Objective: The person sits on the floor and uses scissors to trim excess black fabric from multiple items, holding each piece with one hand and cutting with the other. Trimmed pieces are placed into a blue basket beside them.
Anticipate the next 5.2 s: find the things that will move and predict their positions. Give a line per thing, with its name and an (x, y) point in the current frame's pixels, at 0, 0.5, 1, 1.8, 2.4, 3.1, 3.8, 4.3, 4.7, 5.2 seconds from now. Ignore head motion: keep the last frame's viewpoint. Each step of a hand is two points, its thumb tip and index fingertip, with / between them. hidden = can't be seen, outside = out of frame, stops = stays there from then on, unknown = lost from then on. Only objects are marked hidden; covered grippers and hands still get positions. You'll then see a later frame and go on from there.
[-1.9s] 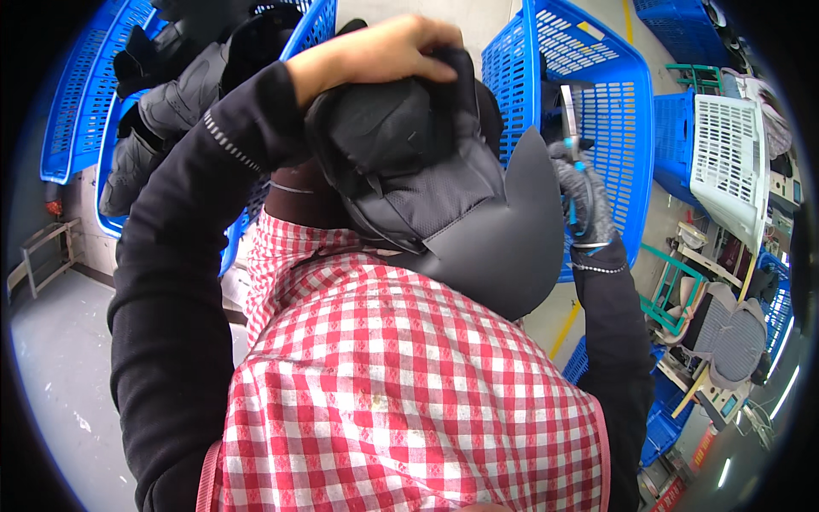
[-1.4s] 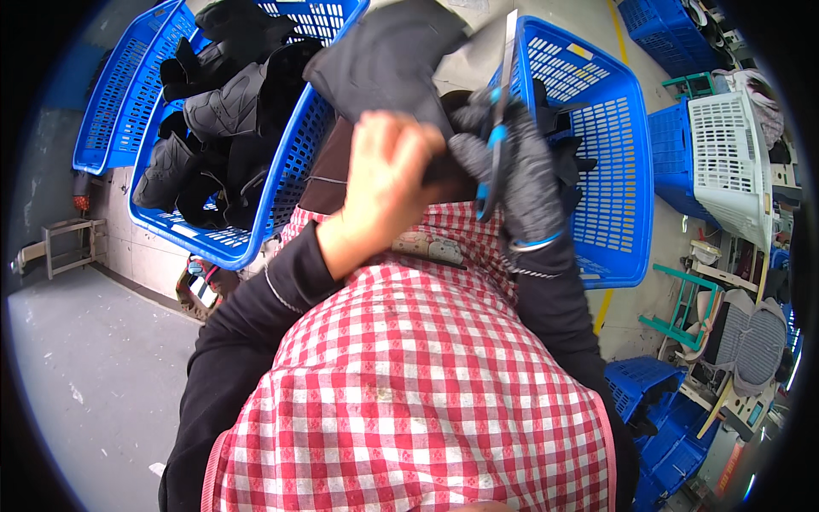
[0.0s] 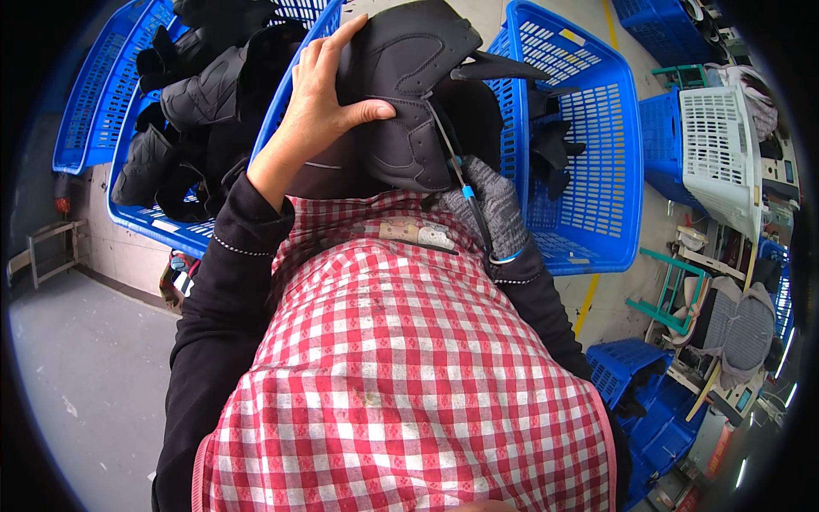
black fabric boot upper: (409, 90) (406, 91) (405, 91) (416, 97) (406, 108) (413, 104) (420, 97) (423, 101) stops
blue-handled scissors: (461, 173) (461, 170) (464, 166) (481, 146) (454, 210) (454, 182) (480, 177) (487, 171) (484, 168) (479, 171)
left hand: (396, 118)/(363, 21) (396, 119)/(367, 21) (395, 119)/(368, 22) (434, 63)/(420, 12) (362, 145)/(405, 53) (370, 141)/(412, 51) (373, 129)/(416, 61) (385, 136)/(421, 61) (386, 137)/(421, 64) (375, 126)/(387, 82)
right hand: (442, 193)/(446, 161) (448, 187)/(454, 152) (456, 185)/(462, 152) (456, 167)/(457, 142) (446, 229)/(438, 213) (436, 210)/(440, 190) (465, 201)/(465, 183) (469, 204)/(476, 172) (479, 188)/(469, 185) (470, 191)/(463, 192)

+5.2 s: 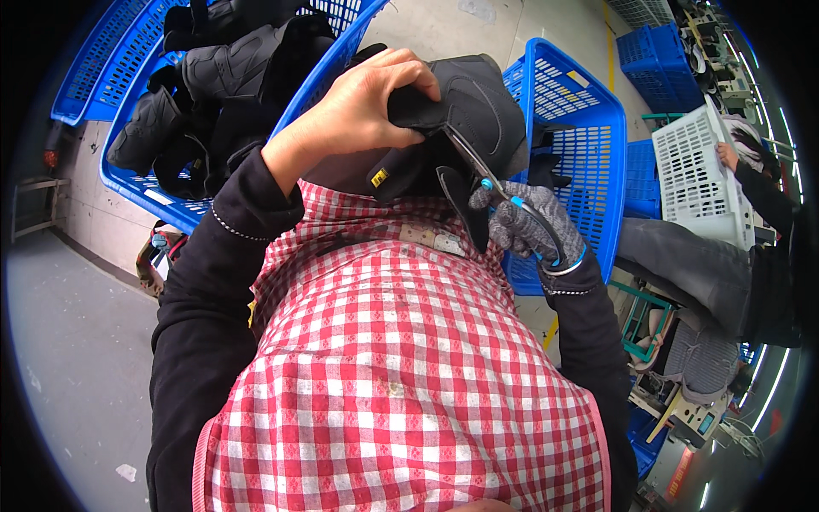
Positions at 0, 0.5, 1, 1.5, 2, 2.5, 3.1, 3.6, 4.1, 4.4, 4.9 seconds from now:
black fabric boot upper: (454, 122) (450, 122) (454, 126) (455, 124) (455, 123) (451, 125) (447, 126) (470, 108) (489, 108) (448, 122) (441, 117)
blue-handled scissors: (498, 189) (480, 192) (482, 194) (481, 193) (480, 192) (480, 193) (481, 202) (555, 114) (585, 136) (530, 136) (518, 182)
left hand: (411, 133)/(432, 96) (404, 127)/(423, 109) (408, 132)/(426, 119) (411, 132)/(426, 118) (410, 132)/(429, 117) (409, 129)/(424, 118) (408, 125)/(422, 115) (450, 110)/(495, 53) (466, 139)/(475, 100) (449, 146)/(459, 95) (456, 126)/(454, 106)
right hand: (491, 205)/(478, 206) (474, 214)/(462, 210) (473, 218)/(467, 209) (486, 205)/(464, 208) (481, 215)/(465, 211) (475, 205)/(464, 207) (477, 233)/(477, 201) (502, 148)/(505, 109) (551, 149)/(569, 118) (487, 160)/(511, 123) (535, 167)/(512, 167)

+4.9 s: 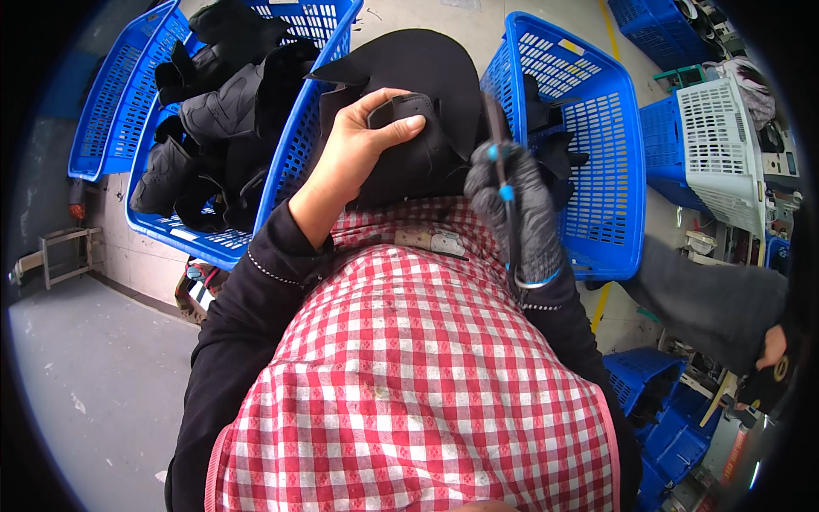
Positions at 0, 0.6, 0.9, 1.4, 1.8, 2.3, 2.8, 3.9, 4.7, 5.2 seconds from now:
black fabric boot upper: (407, 118) (415, 122) (411, 120) (409, 121) (412, 123) (429, 114) (426, 121) stops
blue-handled scissors: (499, 166) (469, 181) (470, 181) (472, 180) (475, 181) (499, 174) (472, 181) (488, 182) stops
left hand: (422, 123)/(419, 104) (428, 129)/(416, 116) (436, 131)/(420, 119) (443, 138)/(429, 120) (448, 143)/(438, 122) (436, 127)/(445, 102) (438, 127)/(443, 110) (437, 135)/(443, 114) (435, 115)/(446, 106) (436, 114)/(440, 108)
right hand: (515, 147)/(487, 152) (467, 187)/(456, 175) (455, 199)/(459, 175) (455, 203)/(463, 177) (462, 204)/(463, 186) (500, 194)/(480, 173) (460, 206)/(451, 184) (483, 206)/(469, 190) (497, 181)/(468, 176) (495, 197)/(463, 191)

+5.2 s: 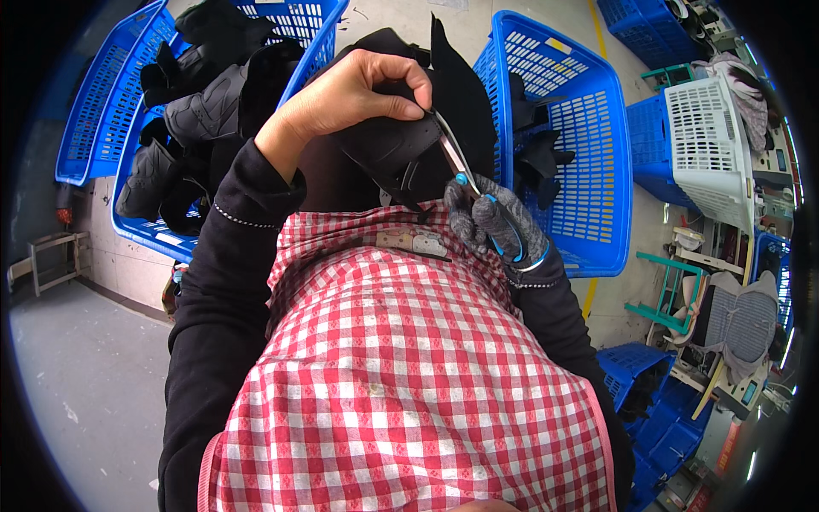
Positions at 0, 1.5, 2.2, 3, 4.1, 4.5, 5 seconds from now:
black fabric boot upper: (409, 125) (345, 108) (431, 128) (424, 139) (384, 165) (384, 164) (375, 120)
blue-handled scissors: (468, 182) (552, 145) (541, 132) (564, 155) (458, 187) (457, 185) (446, 165)
left hand: (421, 115)/(424, 108) (294, 42)/(306, 45) (254, 38)/(272, 30) (435, 153)/(439, 112) (401, 157)/(405, 130) (398, 157)/(404, 129) (389, 132)/(398, 105)
right hand: (479, 197)/(447, 191) (556, 157)/(519, 142) (468, 156)/(474, 133) (514, 162)/(525, 129) (432, 209)/(428, 173) (433, 205)/(432, 173) (434, 192)/(426, 158)

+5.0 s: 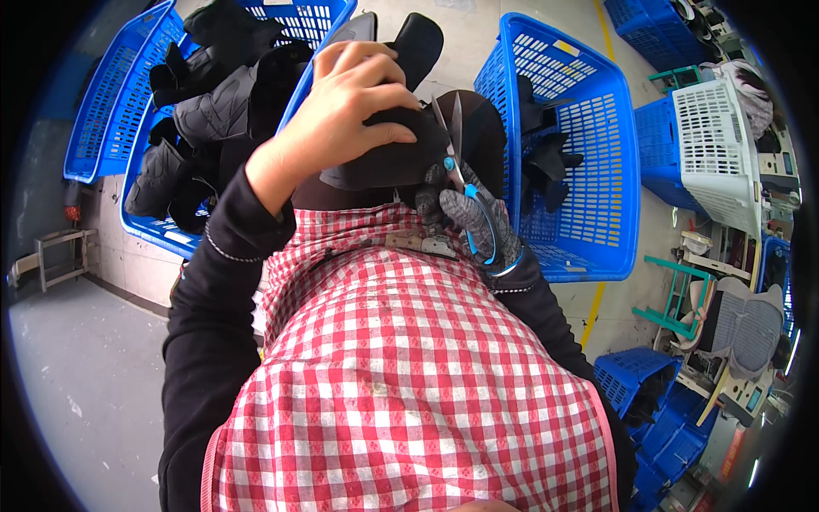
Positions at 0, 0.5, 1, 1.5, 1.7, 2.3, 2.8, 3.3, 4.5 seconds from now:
blue-handled scissors: (454, 166) (450, 175) (457, 176) (478, 179) (481, 178) (479, 166) (477, 157) (474, 154) (472, 150)
left hand: (397, 133)/(406, 107) (400, 136)/(395, 105) (403, 139)/(402, 106) (404, 147)/(379, 43) (407, 142)/(373, 44) (414, 140)/(374, 44) (417, 143)/(375, 45) unknown
right hand: (442, 194)/(434, 159) (435, 203)/(426, 174) (440, 201)/(436, 179) (469, 207)/(461, 192) (471, 209)/(466, 189) (466, 193)/(464, 173) (460, 187)/(467, 157) (454, 177)/(463, 150) (455, 177)/(461, 138)

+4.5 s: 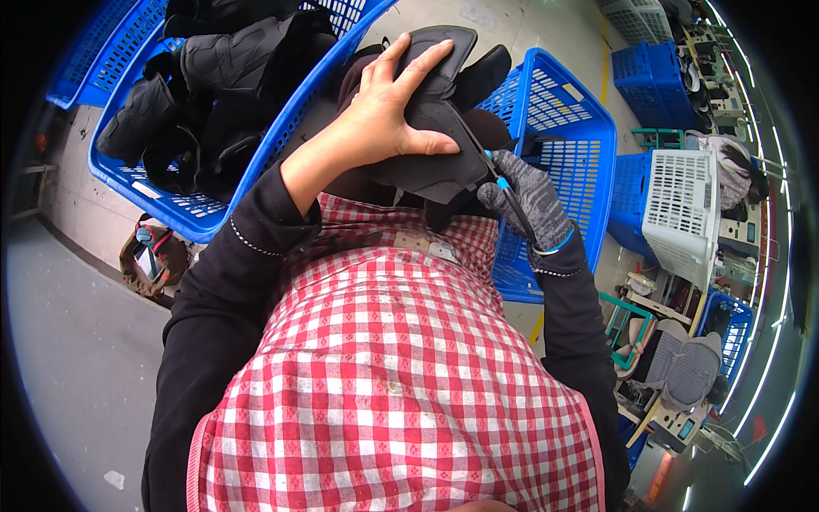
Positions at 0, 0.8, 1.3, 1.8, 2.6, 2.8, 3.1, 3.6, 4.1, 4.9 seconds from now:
black fabric boot upper: (429, 124) (438, 123) (417, 107) (422, 90) (423, 98) (423, 98) (418, 102) (417, 100) (431, 97) (433, 99)
blue-handled scissors: (494, 170) (536, 140) (470, 132) (474, 200) (472, 181) (467, 187) (463, 194) (466, 184) (469, 179) (470, 187)
left hand: (449, 157)/(451, 53) (434, 146)/(431, 58) (400, 110)/(403, 81) (407, 72)/(398, 55) (412, 77)/(397, 55) (414, 82)/(400, 54) (412, 87)/(400, 56) (408, 82)/(394, 52) (385, 112)/(425, 86) (386, 113)/(417, 100)
right hand: (475, 191)/(483, 156) (519, 145)/(501, 138) (440, 169)/(458, 130) (470, 224)/(454, 200) (464, 209)/(457, 182) (459, 215)/(456, 186) (455, 213)/(447, 195) (450, 210)/(451, 189) (458, 199)/(454, 185) (476, 195)/(453, 206)

